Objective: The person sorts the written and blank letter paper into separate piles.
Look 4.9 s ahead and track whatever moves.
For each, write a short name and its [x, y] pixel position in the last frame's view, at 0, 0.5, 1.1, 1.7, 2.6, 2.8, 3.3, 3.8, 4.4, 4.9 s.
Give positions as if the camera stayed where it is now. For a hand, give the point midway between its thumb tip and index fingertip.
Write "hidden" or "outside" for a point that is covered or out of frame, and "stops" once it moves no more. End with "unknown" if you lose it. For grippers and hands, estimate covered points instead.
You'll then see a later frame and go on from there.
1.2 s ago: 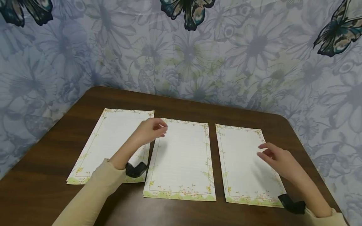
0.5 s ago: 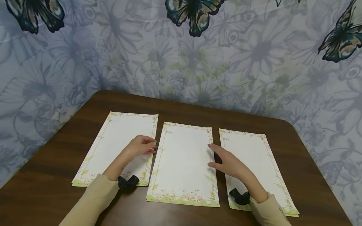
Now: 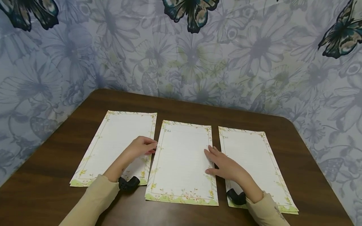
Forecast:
written floral-bordered letter sheet: [184, 159] [184, 158] [184, 158] [186, 158] [185, 156] [186, 155] [189, 146] [227, 146] [254, 162] [251, 164]
left hand: [152, 144] [156, 146] [156, 148] [158, 145] [155, 148] [155, 150] [158, 141] [194, 137] [220, 146] [218, 149]
right hand: [201, 160] [201, 160] [201, 160] [201, 160] [204, 151] [211, 143] [214, 145] [251, 144] [274, 159] [270, 161]

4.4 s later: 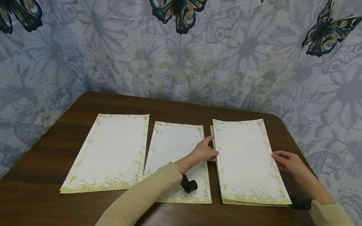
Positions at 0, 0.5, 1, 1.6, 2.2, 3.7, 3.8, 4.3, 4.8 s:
written floral-bordered letter sheet: [178, 157] [178, 157] [178, 157] [178, 157] [178, 157] [179, 156] [179, 156] [181, 150] [205, 146]
left hand: [212, 145] [210, 148] [210, 148] [206, 141] [144, 143] [148, 149] [148, 149] [149, 146] [172, 142]
right hand: [264, 156] [261, 158] [261, 160] [264, 154] [210, 150] [196, 159] [198, 154] [205, 148] [228, 143]

